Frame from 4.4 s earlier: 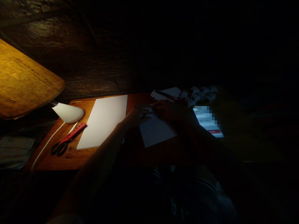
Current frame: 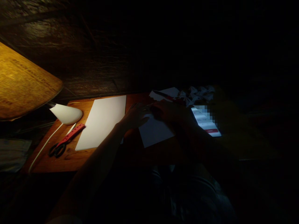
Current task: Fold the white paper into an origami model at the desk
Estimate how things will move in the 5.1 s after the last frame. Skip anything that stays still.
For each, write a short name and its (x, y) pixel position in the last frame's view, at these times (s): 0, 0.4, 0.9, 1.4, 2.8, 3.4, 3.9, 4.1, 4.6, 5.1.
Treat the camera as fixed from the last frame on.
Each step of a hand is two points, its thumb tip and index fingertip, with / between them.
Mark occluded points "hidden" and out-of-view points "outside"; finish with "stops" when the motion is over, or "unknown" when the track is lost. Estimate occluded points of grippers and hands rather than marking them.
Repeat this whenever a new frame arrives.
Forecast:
left hand: (147, 119)/(153, 114) (147, 118)/(153, 114) (147, 118)/(152, 114) (147, 118)/(150, 110) (142, 115)/(144, 117) (137, 115)/(144, 119) (135, 114)/(145, 117) (135, 115)/(142, 119) (135, 116)/(138, 122) (143, 114)/(150, 111)

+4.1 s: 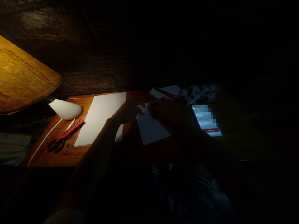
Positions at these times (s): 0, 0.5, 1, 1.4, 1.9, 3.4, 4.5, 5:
left hand: (135, 112)/(142, 116) (135, 114)/(138, 119) (143, 111)/(150, 109) (144, 111)/(149, 107) (144, 109)/(150, 108) (137, 114)/(137, 119) (144, 112)/(151, 107) (144, 113)/(152, 103)

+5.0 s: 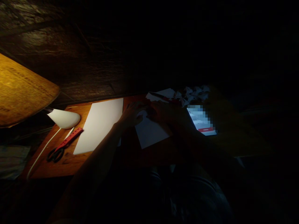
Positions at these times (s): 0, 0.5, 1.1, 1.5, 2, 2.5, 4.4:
left hand: (141, 117)/(148, 107) (141, 117)/(147, 107) (142, 115)/(147, 106) (145, 115)/(147, 110) (146, 111)/(145, 111) (140, 106)/(135, 108) (147, 110)/(143, 112)
right hand: (148, 116)/(149, 108) (149, 116)/(149, 109) (150, 115)/(152, 108) (151, 115)/(153, 109) (151, 122)/(151, 110) (148, 105)/(152, 103) (147, 109)/(151, 110)

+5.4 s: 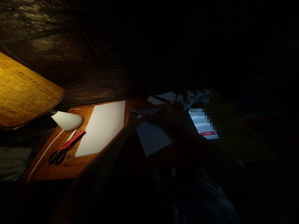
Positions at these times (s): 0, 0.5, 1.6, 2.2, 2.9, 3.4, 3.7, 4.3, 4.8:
white paper sheet being folded: (152, 131) (151, 131) (152, 128) (151, 125) (152, 127) (153, 131) stops
left hand: (151, 116)/(146, 115) (149, 113)/(143, 113) (146, 108)/(141, 112) (144, 107)/(142, 108) (144, 110)/(141, 103) (146, 118)/(150, 107) (145, 119)/(153, 117) (147, 117)/(152, 118) (143, 118)/(153, 118)
right hand: (149, 116)/(152, 115) (151, 112)/(154, 113) (155, 106)/(156, 112) (152, 115)/(152, 104) (161, 109)/(158, 103) (160, 112)/(160, 112) (157, 112)/(157, 109) (161, 112)/(159, 109) (157, 114)/(154, 114)

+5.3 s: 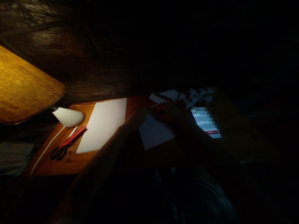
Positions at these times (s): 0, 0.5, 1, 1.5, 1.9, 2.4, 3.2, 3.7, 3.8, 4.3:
left hand: (143, 117)/(153, 115) (143, 117)/(151, 111) (143, 116)/(152, 111) (143, 116)/(152, 109) (143, 116)/(152, 110) (143, 116)/(152, 109) (143, 117)/(151, 108) (144, 117)/(153, 108) stops

